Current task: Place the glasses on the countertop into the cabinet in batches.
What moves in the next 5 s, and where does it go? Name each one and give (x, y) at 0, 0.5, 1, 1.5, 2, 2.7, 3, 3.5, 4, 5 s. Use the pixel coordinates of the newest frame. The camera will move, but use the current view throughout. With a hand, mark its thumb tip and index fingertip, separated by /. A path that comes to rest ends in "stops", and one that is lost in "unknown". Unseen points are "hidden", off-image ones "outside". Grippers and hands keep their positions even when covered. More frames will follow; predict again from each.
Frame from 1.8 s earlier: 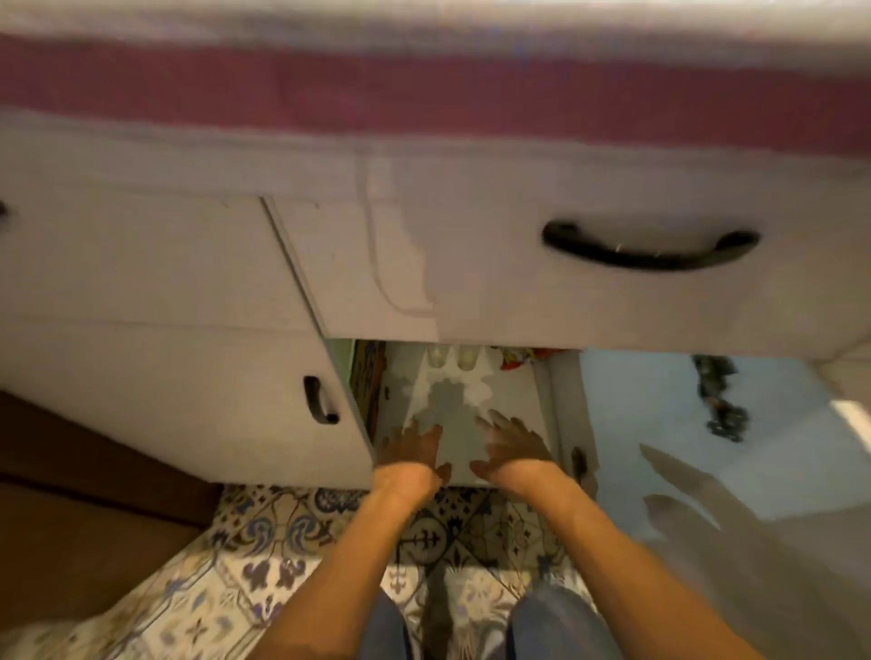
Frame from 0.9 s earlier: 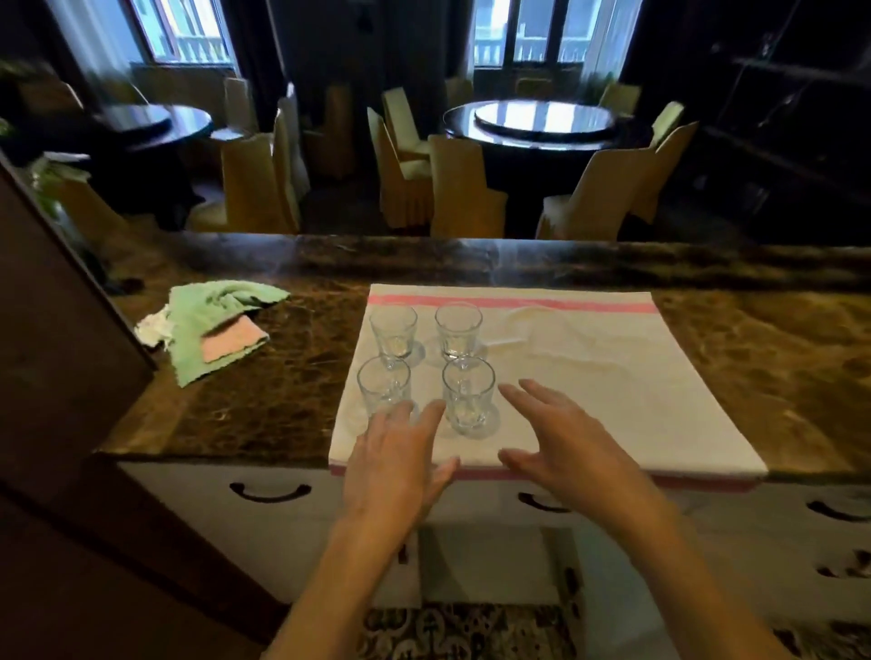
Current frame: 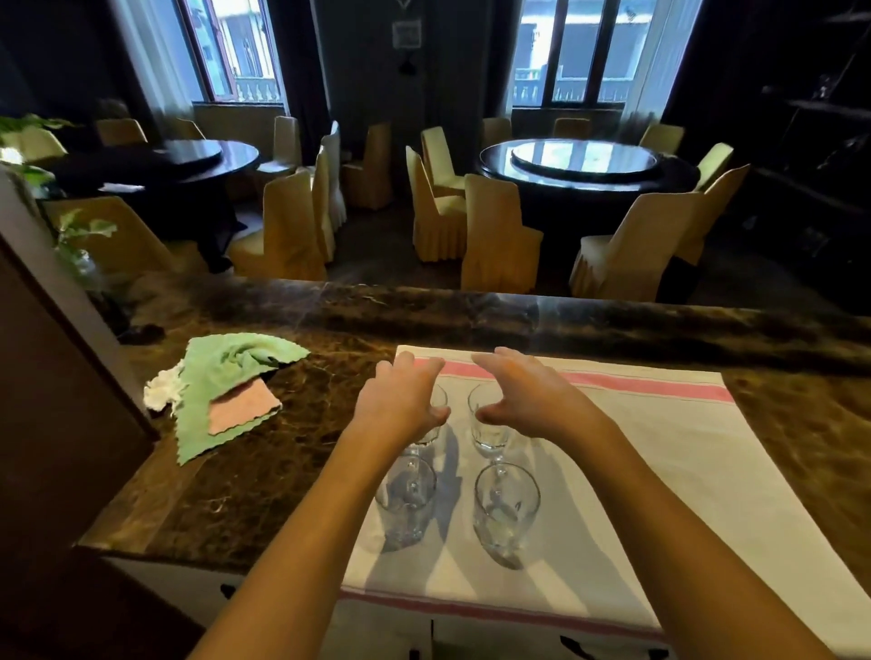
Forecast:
clear glass cup: (425, 420) (426, 424) (426, 394) (457, 481) outside outside (490, 657) (486, 598) (482, 588) (483, 590)
clear glass cup: (490, 420) (485, 424) (501, 392) (552, 490) outside outside (512, 657) (508, 597) stops
left hand: (453, 401)/(441, 353) (444, 424)/(444, 388) (444, 406)/(442, 363) (484, 508)/(488, 431) outside/(526, 651) outside outside/(497, 637) (490, 610)/(491, 582) (487, 597)/(487, 571) (489, 604)/(487, 575)
right hand: (472, 412)/(471, 350) (473, 436)/(460, 397) (491, 407)/(476, 362) (540, 521)/(522, 445) outside/(545, 654) outside outside/(506, 641) (501, 609)/(499, 580) stops

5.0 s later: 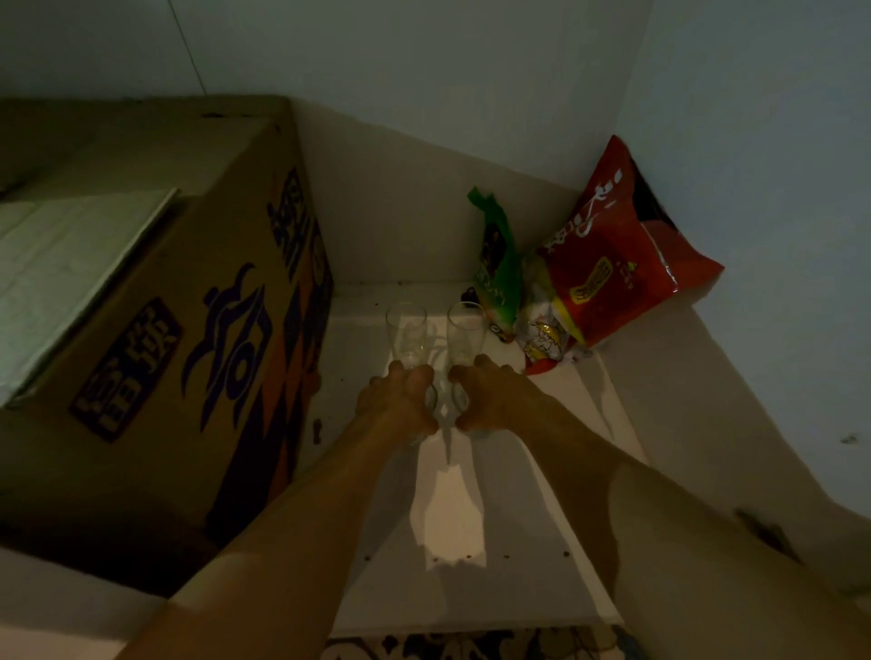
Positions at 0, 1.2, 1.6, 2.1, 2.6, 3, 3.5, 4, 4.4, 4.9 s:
left hand: (434, 427)/(427, 377) (416, 458)/(395, 371) unknown
right hand: (460, 429)/(450, 374) (499, 455)/(486, 369) unknown

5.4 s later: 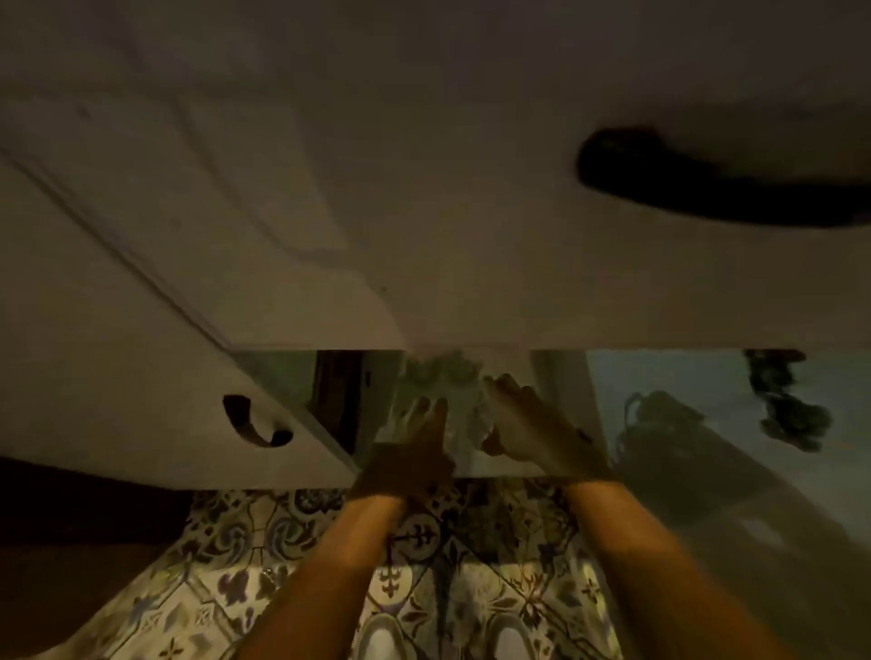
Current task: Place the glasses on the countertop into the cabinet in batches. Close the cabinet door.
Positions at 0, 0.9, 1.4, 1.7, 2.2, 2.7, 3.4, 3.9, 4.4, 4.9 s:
clear glass cup: (485, 419) (465, 421) (465, 422) (467, 422) stops
left hand: (451, 458)/(442, 405) (438, 439)/(435, 401) (437, 440)/(436, 403) (435, 441)/(434, 407) (431, 439)/(434, 394) (453, 427)/(446, 387) (450, 422)/(439, 378) (512, 516)/(451, 425) unknown
right hand: (493, 444)/(484, 378) (464, 439)/(459, 402) (467, 435)/(461, 401) (468, 436)/(460, 399) (469, 435)/(462, 398) (448, 430)/(452, 391) (479, 414)/(472, 371) (584, 514)/(576, 400) unknown

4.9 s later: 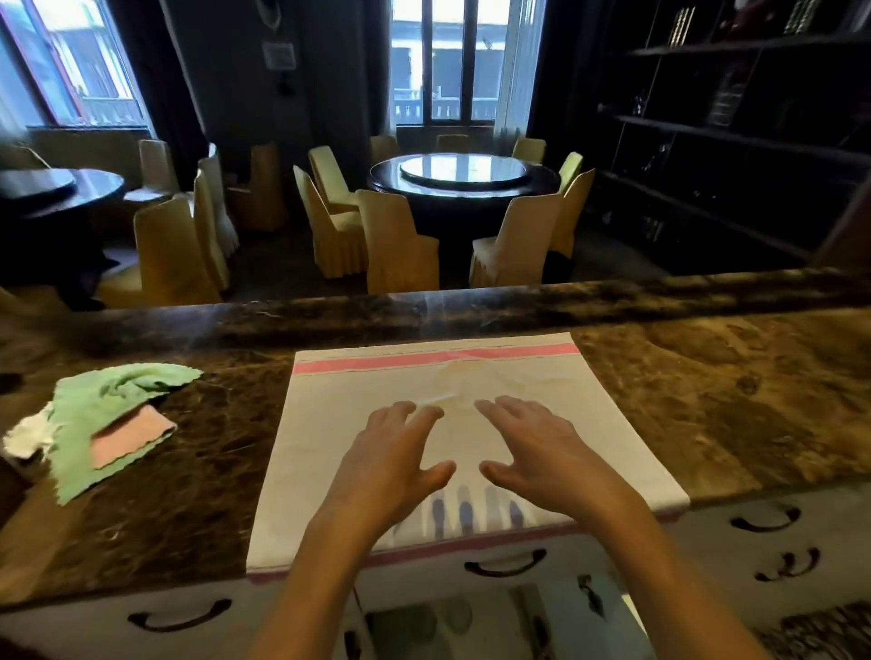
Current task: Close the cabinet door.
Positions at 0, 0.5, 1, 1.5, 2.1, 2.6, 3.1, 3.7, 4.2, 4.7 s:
white cabinet door: (592, 619) (592, 619) (592, 619) outside outside outside (420, 622) (394, 582) (393, 573) (390, 585)
left hand: (461, 457)/(448, 399) (501, 512)/(493, 449) (530, 532)/(525, 469) (531, 528)/(523, 469) (514, 533)/(508, 471) (408, 546)/(401, 477) (374, 550)/(365, 479) stops
right hand: (472, 459)/(472, 392) (520, 505)/(528, 443) (621, 591)/(635, 549) outside outside outside outside (374, 642)/(435, 631) (378, 616)/(392, 627) (382, 626)/(427, 601)

